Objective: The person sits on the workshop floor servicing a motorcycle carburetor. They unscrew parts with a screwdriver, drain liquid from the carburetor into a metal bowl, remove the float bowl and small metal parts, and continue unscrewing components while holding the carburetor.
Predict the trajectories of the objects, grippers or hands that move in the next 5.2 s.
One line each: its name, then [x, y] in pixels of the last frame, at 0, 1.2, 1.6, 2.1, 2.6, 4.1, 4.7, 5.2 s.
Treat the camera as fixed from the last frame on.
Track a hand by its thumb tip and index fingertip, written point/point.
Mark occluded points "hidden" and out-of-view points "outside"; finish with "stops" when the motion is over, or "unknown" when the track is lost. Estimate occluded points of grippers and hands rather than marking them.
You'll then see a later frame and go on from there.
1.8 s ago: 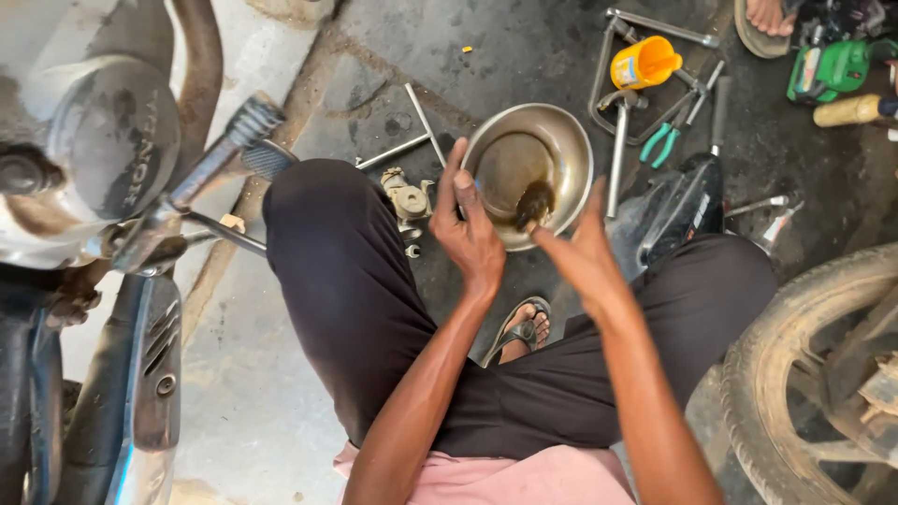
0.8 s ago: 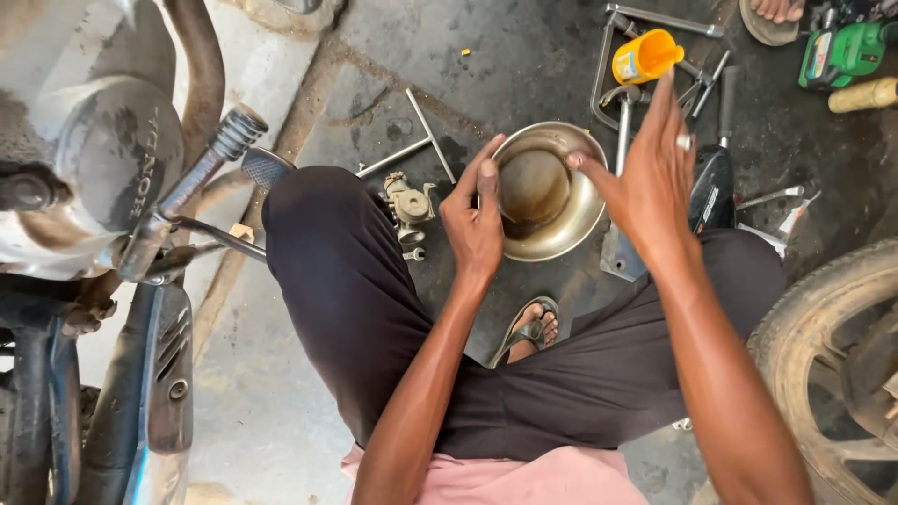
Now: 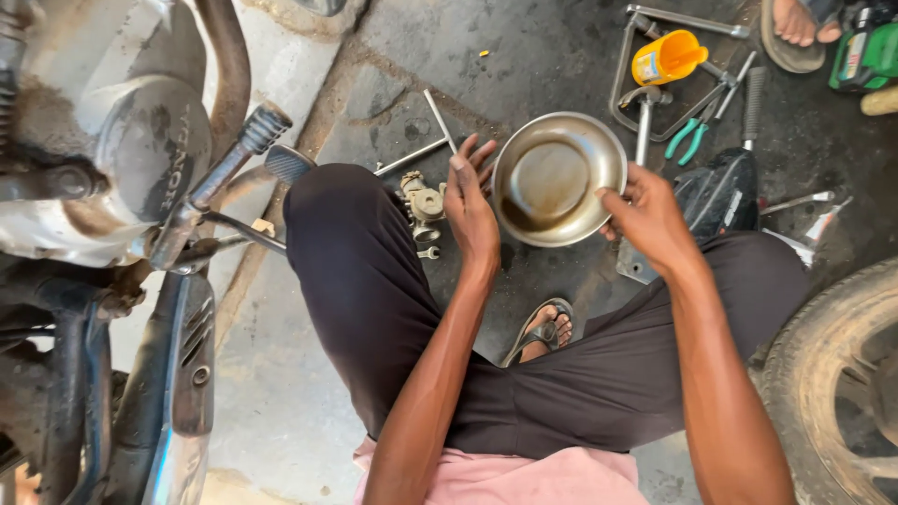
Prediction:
round steel bowl: [558, 180] [555, 96] [536, 101] [526, 103] [636, 54] [566, 118] [561, 164] [558, 161]
left hand: [458, 162]/[474, 141] [576, 237]/[569, 232] [577, 239]/[569, 233] [579, 241]/[572, 236] [578, 257]/[569, 238] [519, 168]/[504, 153] [520, 167]/[512, 148] [511, 167]/[501, 142]
right hand: [600, 193]/[593, 176] [584, 115]/[596, 84] [576, 120]/[575, 85] [572, 124]/[563, 87] [635, 78]/[651, 44] [618, 124]/[618, 81] [584, 128]/[604, 87] [581, 131]/[617, 95]

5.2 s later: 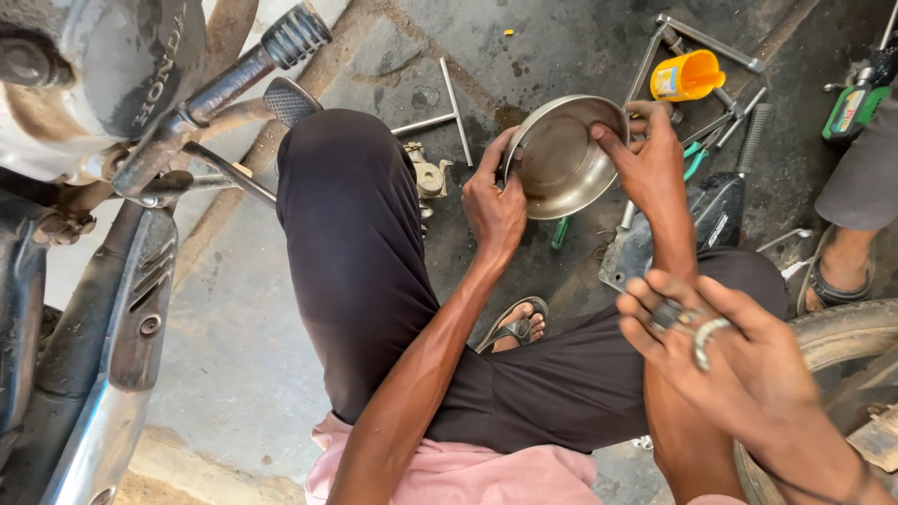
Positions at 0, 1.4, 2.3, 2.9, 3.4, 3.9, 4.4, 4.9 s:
round steel bowl: [567, 156] [573, 167] [580, 173] [587, 162] [572, 149] [548, 126] stops
small black cap with curved metal tube and spring: [688, 327] [688, 327] [688, 327] [688, 327] [688, 327] [688, 327] [688, 327] [694, 229]
left hand: [521, 155]/[514, 128] [536, 151]/[540, 137] [552, 156]/[545, 134] [557, 151]/[547, 123] [538, 144]/[531, 117] [499, 130]/[492, 108] stops
right hand: [592, 128]/[631, 97] [617, 247]/[574, 246] [651, 250]/[608, 251] [626, 263]/[582, 263] [651, 270]/[598, 266] [744, 164]/[634, 192] [730, 235]/[699, 231] [687, 241]/[680, 220]

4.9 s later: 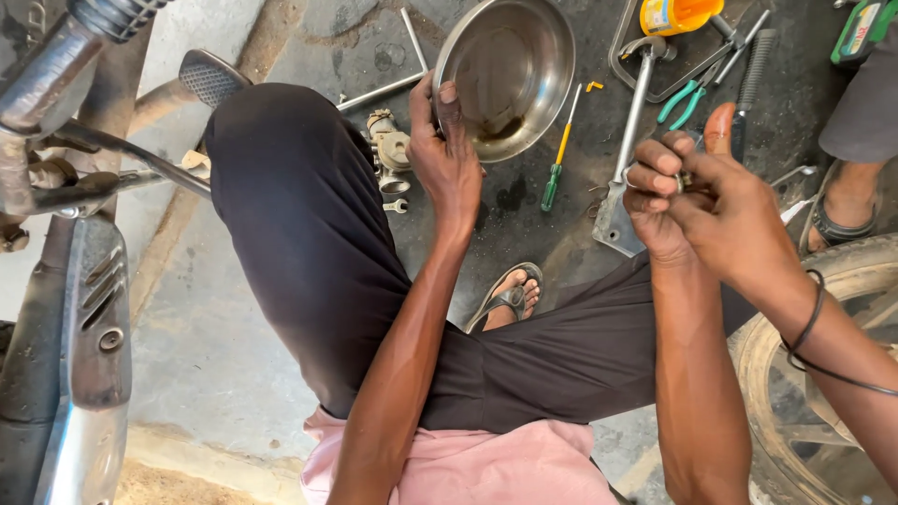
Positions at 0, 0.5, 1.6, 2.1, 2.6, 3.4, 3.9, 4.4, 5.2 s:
round steel bowl: [505, 79] [503, 81] [509, 93] [504, 98] [508, 94] [526, 91] [542, 102] [553, 106] [564, 78]
small black cap with curved metal tube and spring: [679, 181] [611, 160] [524, 228] [508, 213] stops
left hand: [449, 94]/[444, 71] [451, 94]/[443, 70] [455, 98]/[444, 78] [448, 102]/[443, 85] [448, 101]/[445, 84] [457, 101]/[463, 77] [487, 104]/[478, 72] [505, 104]/[493, 66] [492, 101]/[493, 57]
right hand: [671, 194]/[663, 173] [630, 115]/[607, 133] [537, 189]/[518, 225] [503, 186]/[511, 198] [451, 211]/[464, 195] [597, 91]/[600, 96] [555, 71]/[650, 6] [564, 76]/[691, 5] [524, 114]/[718, 36]

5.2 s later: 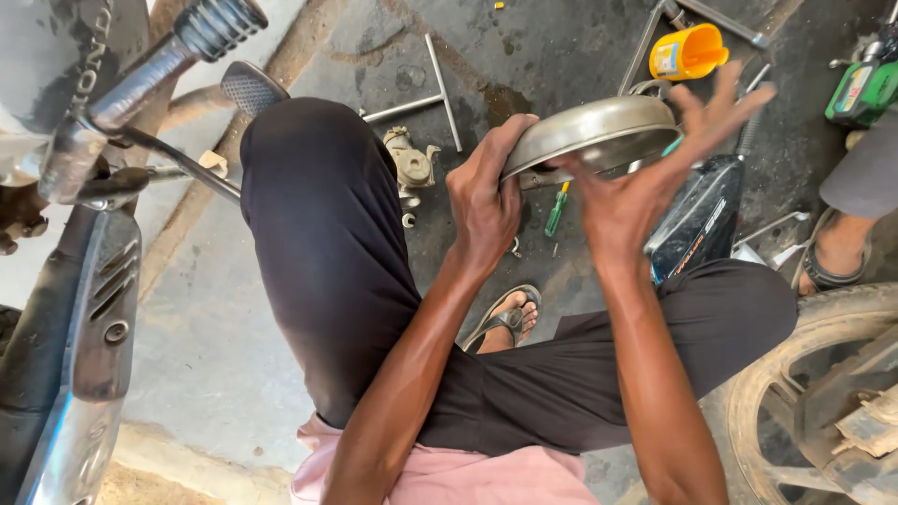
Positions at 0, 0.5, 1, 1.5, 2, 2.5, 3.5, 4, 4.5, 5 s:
round steel bowl: [592, 140] [610, 147] [637, 110] [646, 134] [669, 129] [617, 76] [677, 134] [569, 72] [598, 100] [563, 105]
left hand: [517, 152]/[526, 114] [527, 164]/[550, 118] [547, 129]/[587, 81] [564, 133]/[622, 90] [581, 120]/[651, 81] [543, 63]/[558, 35] [579, 130]/[634, 86] [515, 64]/[512, 46] [519, 64]/[538, 63] [529, 68]/[518, 42]
right hand: [547, 166]/[749, 123] [595, 121]/[695, 104] [623, 117]/[736, 86] [607, 113]/[650, 98] [601, 107]/[611, 89] [620, 127]/[624, 120] [592, 111]/[591, 101] [606, 129]/[620, 111] [661, 105]/[629, 135] [548, 193]/[557, 131]

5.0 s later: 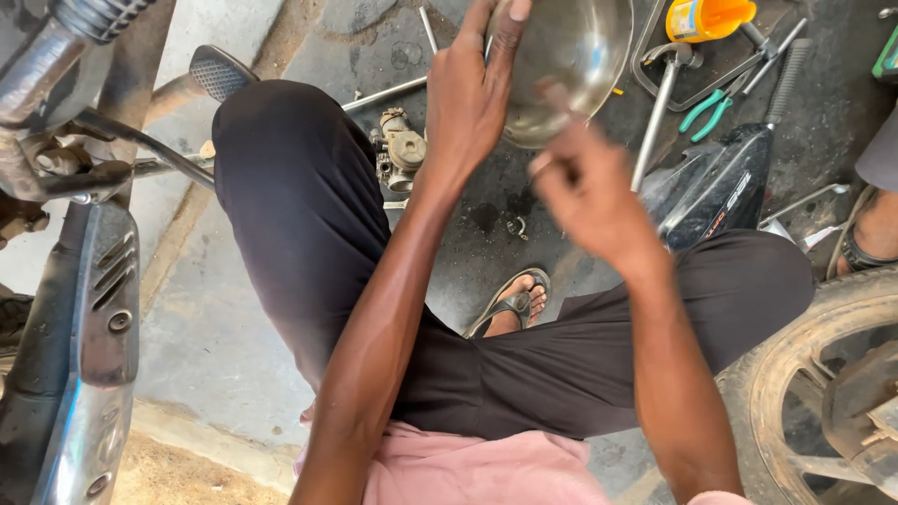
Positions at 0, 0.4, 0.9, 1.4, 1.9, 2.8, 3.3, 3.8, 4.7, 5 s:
round steel bowl: [558, 59] [558, 55] [560, 58] [554, 112] [556, 74] [531, 70] [500, 91] [503, 178] [498, 165] [498, 165]
yellow and green screwdriver: [583, 151] [583, 151] [583, 151] [583, 151] [583, 151] [583, 151] [583, 151] [583, 151] [579, 150] [611, 110]
left hand: [517, 17]/outside [508, 14]/outside [487, 11]/outside [544, 45]/[545, 19] [553, 56]/outside [522, 41]/outside [462, 83]/[448, 82] [472, 185]/[464, 180] [447, 161]/[364, 138] [448, 155]/[388, 152]
right hand: [544, 157]/[553, 89] [553, 191]/[543, 119] [608, 154]/[630, 98] [557, 189]/[560, 103] [530, 207]/[564, 118] [566, 172]/[556, 103] [627, 122]/[658, 68] [637, 122]/[647, 84] [556, 187]/[574, 189] [586, 135]/[594, 146]

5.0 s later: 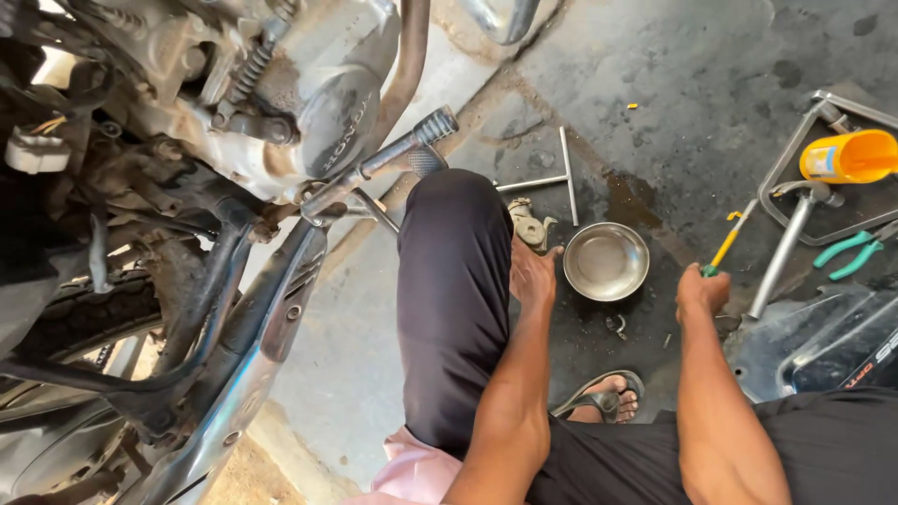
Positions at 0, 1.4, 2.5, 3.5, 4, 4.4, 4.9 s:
yellow and green screwdriver: [725, 247] [663, 452] [632, 426] [632, 412] [634, 415] [641, 421] [628, 421]
grey metal carburetor: [528, 227] [650, 264] [642, 274] [651, 285] [652, 287] [657, 294] [653, 300]
left hand: [562, 245]/[512, 230] [600, 199]/[654, 214] [600, 212]/[649, 227] [623, 227]/[660, 248] [624, 227]/[660, 248] [630, 236]/[658, 246] [630, 242]/[650, 252]
right hand: [695, 264]/[702, 276] outside/[640, 460] [664, 490]/[609, 448] [656, 468]/[614, 423] [653, 473]/[613, 428] [660, 481]/[624, 434] [651, 485]/[624, 432]

